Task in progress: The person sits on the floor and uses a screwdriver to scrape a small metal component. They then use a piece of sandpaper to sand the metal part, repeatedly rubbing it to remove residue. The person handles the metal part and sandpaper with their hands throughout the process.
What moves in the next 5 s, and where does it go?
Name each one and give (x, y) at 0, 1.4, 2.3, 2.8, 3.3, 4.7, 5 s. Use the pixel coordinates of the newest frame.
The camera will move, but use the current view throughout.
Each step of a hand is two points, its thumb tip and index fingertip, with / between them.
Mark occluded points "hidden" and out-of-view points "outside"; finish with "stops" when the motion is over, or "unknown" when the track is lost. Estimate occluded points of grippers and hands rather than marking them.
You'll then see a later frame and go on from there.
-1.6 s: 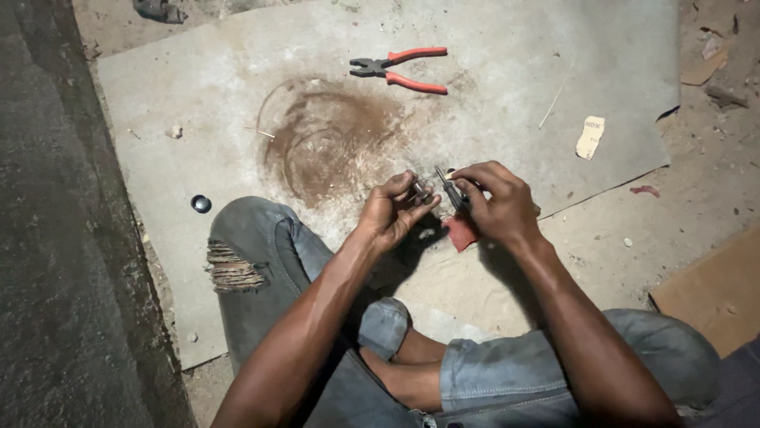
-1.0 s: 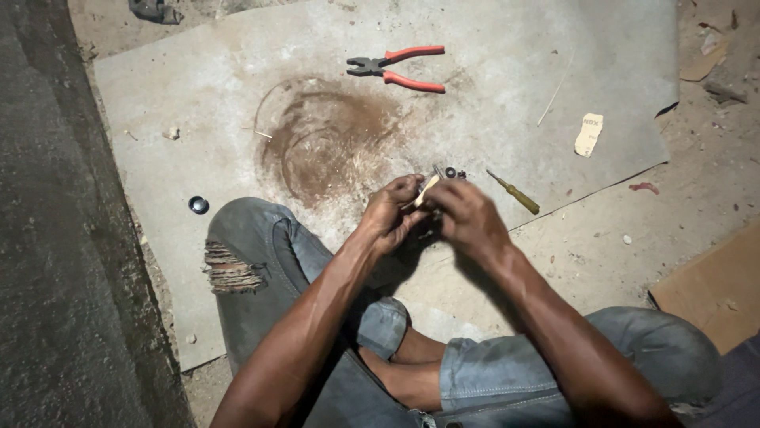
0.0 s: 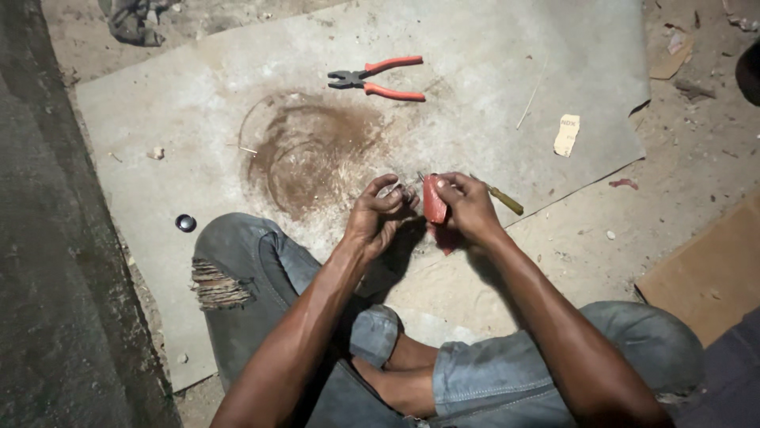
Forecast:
small metal component: (393, 189) (412, 196) hidden hidden hidden (402, 195) (409, 197)
folded red sandpaper with cream backing: (435, 199) (429, 197) (413, 206) (409, 204) (412, 203) (405, 205) (430, 187)
left hand: (397, 197)/(394, 177) (405, 189)/(403, 186) (402, 191)/(412, 191) (402, 193)/(409, 188) stops
right hand: (439, 182)/(432, 183) (406, 215)/(418, 193) (420, 214)/(411, 203) (422, 216)/(412, 203) (432, 214)/(411, 198) (429, 226)/(404, 214) (455, 199)/(434, 187)

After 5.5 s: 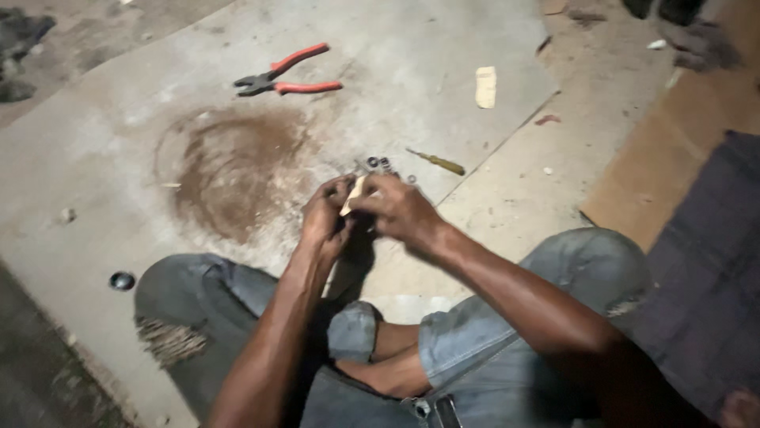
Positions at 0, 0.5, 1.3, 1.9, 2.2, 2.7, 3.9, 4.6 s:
folded red sandpaper with cream backing: (353, 196) (360, 188) (352, 189) (379, 173) (362, 184) (352, 192) (349, 209) (365, 188)
right hand: (381, 219)/(353, 204) (385, 197)/(357, 195) (375, 204)/(353, 201) (396, 182)/(378, 171) (376, 198)/(363, 194) (362, 217)/(351, 219) (362, 230)/(343, 224) (376, 191)/(359, 184)

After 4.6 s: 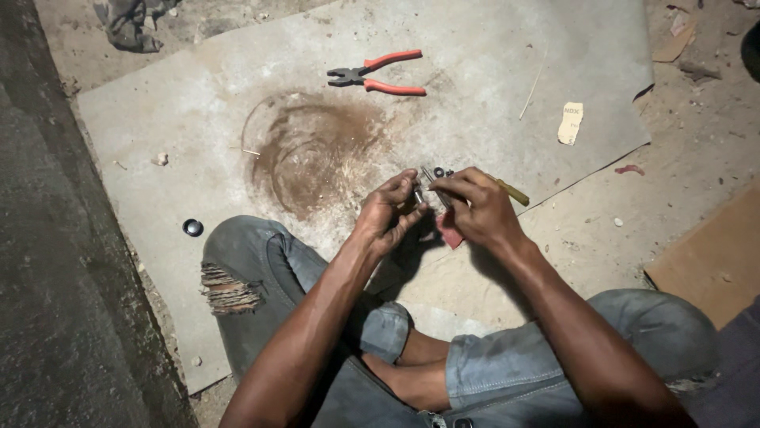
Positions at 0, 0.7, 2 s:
folded red sandpaper with cream backing: (437, 189) (416, 193) (422, 183)
right hand: (448, 194)/(432, 183) (424, 220)/(418, 210) (432, 201)/(418, 191)

